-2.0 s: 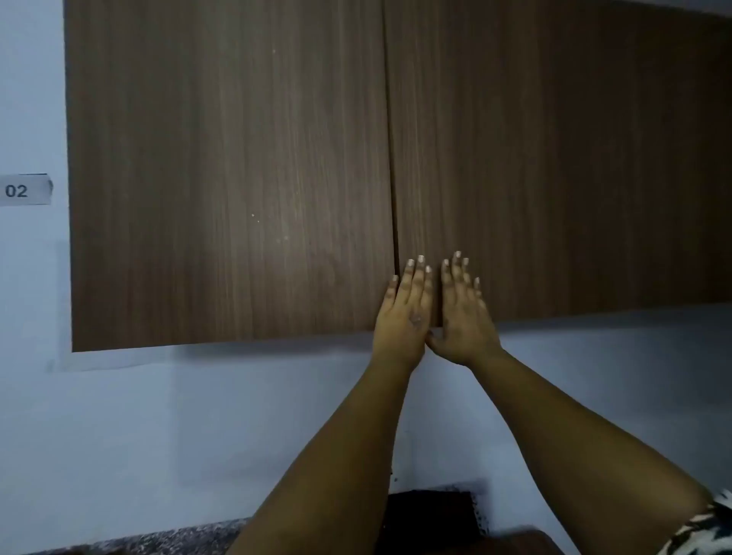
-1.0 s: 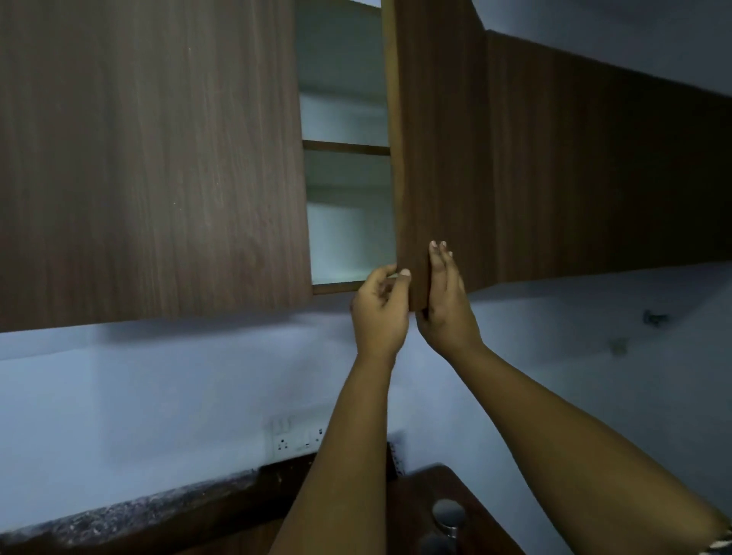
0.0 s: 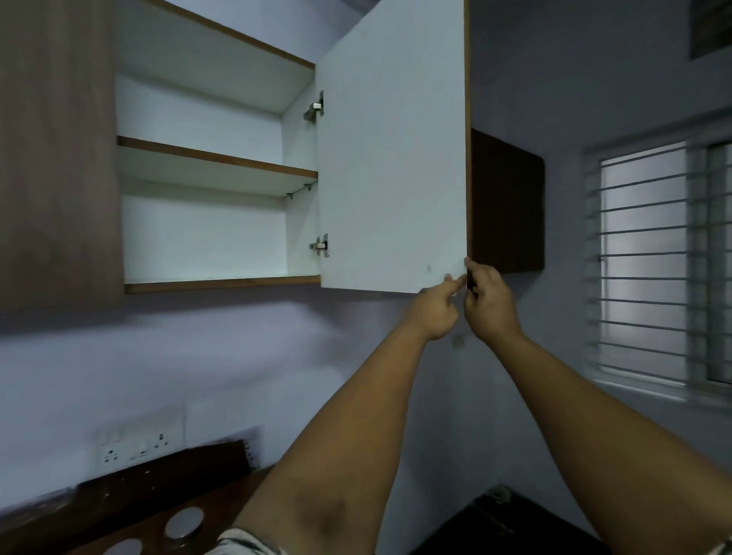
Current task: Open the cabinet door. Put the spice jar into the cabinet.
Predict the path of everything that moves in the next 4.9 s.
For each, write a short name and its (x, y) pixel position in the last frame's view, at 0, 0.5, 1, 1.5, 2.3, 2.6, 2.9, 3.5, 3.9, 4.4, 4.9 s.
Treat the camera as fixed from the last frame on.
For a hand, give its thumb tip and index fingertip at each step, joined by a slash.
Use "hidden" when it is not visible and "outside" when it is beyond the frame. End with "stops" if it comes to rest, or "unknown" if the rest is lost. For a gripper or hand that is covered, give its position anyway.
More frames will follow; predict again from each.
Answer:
wooden cabinet door, right-hinged: (395, 155) (356, 174) (356, 174) (356, 174) (356, 174) (356, 174) (356, 174) (356, 174) (356, 174) (356, 174) hidden
wooden cabinet door, left-hinged: (60, 149) (60, 149) (60, 149) (60, 149) outside outside outside hidden hidden outside outside
left hand: (444, 308)/(460, 276) (419, 283)/(409, 245) (155, 305)/(140, 247) (61, 303)/(69, 247) (2, 313)/outside outside outside unknown
right hand: (471, 290)/(469, 261) (427, 281)/(442, 250) (200, 282)/(213, 250) (101, 254)/(147, 239) (49, 253)/(77, 246) outside outside unknown

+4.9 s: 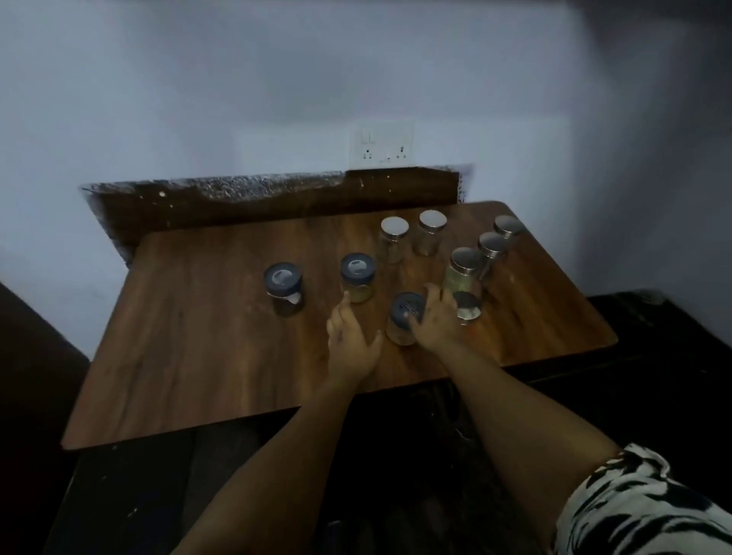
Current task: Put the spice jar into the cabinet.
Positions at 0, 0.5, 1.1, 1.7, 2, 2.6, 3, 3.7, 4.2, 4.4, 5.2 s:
gray-lidded coriander powder jar: (405, 318) (403, 315) (347, 208) (314, 145) (309, 134) (317, 128) (307, 119) (291, 89) outside outside outside
left hand: (379, 329)/(344, 294) (386, 327)/(351, 296) (364, 217)/(330, 193) (317, 162)/(296, 144) (320, 151)/(297, 138) (316, 144)/(286, 115) (308, 145)/(283, 88) (293, 122)/(263, 69) outside outside outside
right hand: (407, 313)/(428, 287) (392, 323)/(409, 287) (345, 185)/(352, 187) (305, 122)/(324, 127) (300, 109)/(318, 116) (314, 96)/(315, 110) (326, 85)/(312, 93) (295, 123)/(302, 67) outside outside outside

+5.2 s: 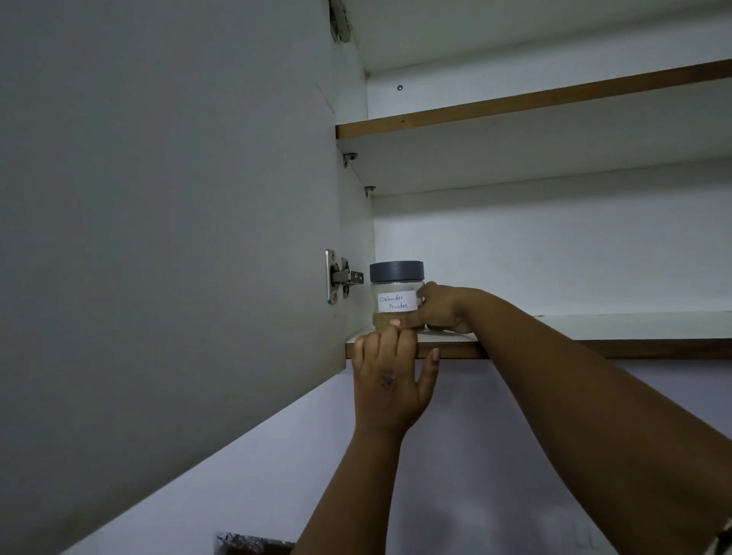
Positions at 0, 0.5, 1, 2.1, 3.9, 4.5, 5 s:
left hand: (429, 346)/(410, 337) (428, 346)/(411, 344) (427, 345)/(411, 341) (434, 366)/(412, 342) outside outside outside
right hand: (390, 325)/(409, 303) (389, 326)/(411, 299) (387, 327)/(409, 303) (458, 332)/(463, 337) outside outside outside

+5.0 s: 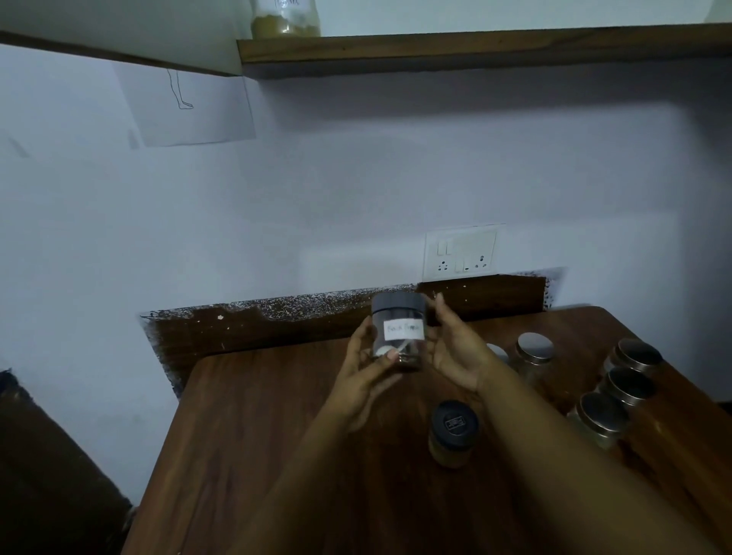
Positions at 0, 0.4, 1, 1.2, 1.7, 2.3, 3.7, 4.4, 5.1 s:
gray-lidded black pepper jar: (399, 330) (394, 318) (409, 287) (424, 227) outside outside outside outside outside
left hand: (399, 358)/(375, 321) (397, 350)/(374, 311) (403, 322)/(378, 277) (412, 268)/(380, 216) (481, 3)/outside (365, 38)/(351, 48) (361, 46)/(340, 55) (364, 42)/(343, 57) (448, 130)/(424, 87)
right hand: (427, 303)/(411, 300) (411, 345)/(411, 290) (415, 319)/(422, 254) (427, 266)/(437, 186) (504, 5)/outside (433, 14)/outside (353, 26)/outside (360, 39)/outside (457, 119)/(471, 70)

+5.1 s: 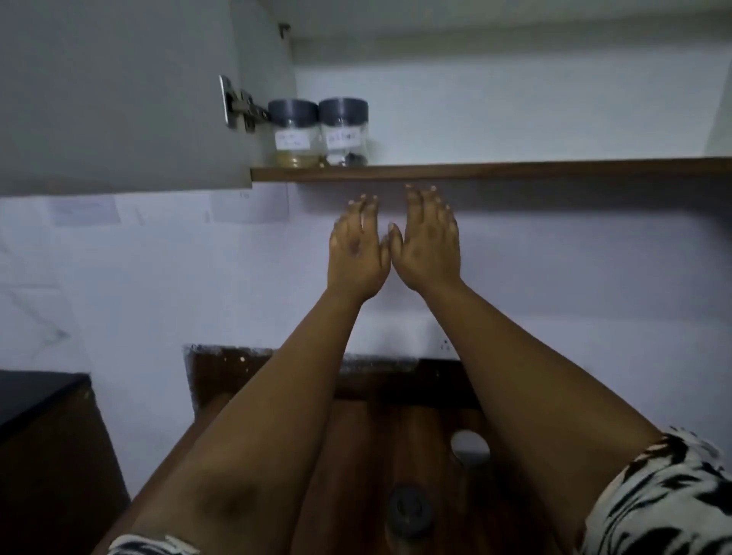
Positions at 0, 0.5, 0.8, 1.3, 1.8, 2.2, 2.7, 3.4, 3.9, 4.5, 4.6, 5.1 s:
gray-lidded garam masala jar: (409, 518) (409, 518) (405, 522) (417, 495) (425, 445) (442, 413) (437, 391) (434, 337) (444, 224) (465, 100) (461, 98) (439, 129)
left hand: (386, 232)/(372, 202) (395, 480)/(376, 439) (389, 521)/(368, 475) unknown
right hand: (396, 225)/(412, 191) (432, 452)/(450, 414) (391, 540)/(413, 468) (404, 482)/(434, 459) (433, 416)/(444, 419) (447, 384)/(446, 389) (460, 366)/(431, 376) (437, 359)/(443, 310) (449, 257)/(466, 190) (457, 131)/(490, 61) (452, 125)/(485, 66) (427, 150)/(460, 100)

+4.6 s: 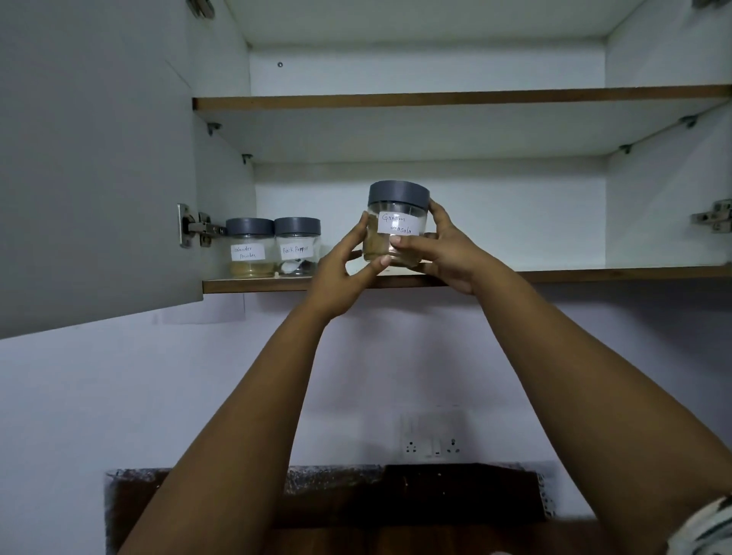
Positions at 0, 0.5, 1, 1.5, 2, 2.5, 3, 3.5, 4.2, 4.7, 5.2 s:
gray-lidded garam masala jar: (396, 224) (383, 242) (347, 246) (345, 246) (344, 246) (343, 246) (343, 246) (343, 246) hidden hidden hidden
left hand: (387, 257)/(364, 211) (303, 279)/(296, 285) (297, 269)/(289, 281) (297, 271)/(290, 282) (293, 271)/(289, 279) (298, 273)/(288, 282) (297, 291)/(285, 276) (389, 536)/(374, 492) outside unknown
right hand: (390, 247)/(414, 199) (372, 262)/(398, 218) (333, 261)/(378, 231) (331, 265)/(349, 249) (341, 273)/(379, 227) (340, 255)/(385, 227) (362, 314)/(385, 283) outside/(502, 541) outside outside outside

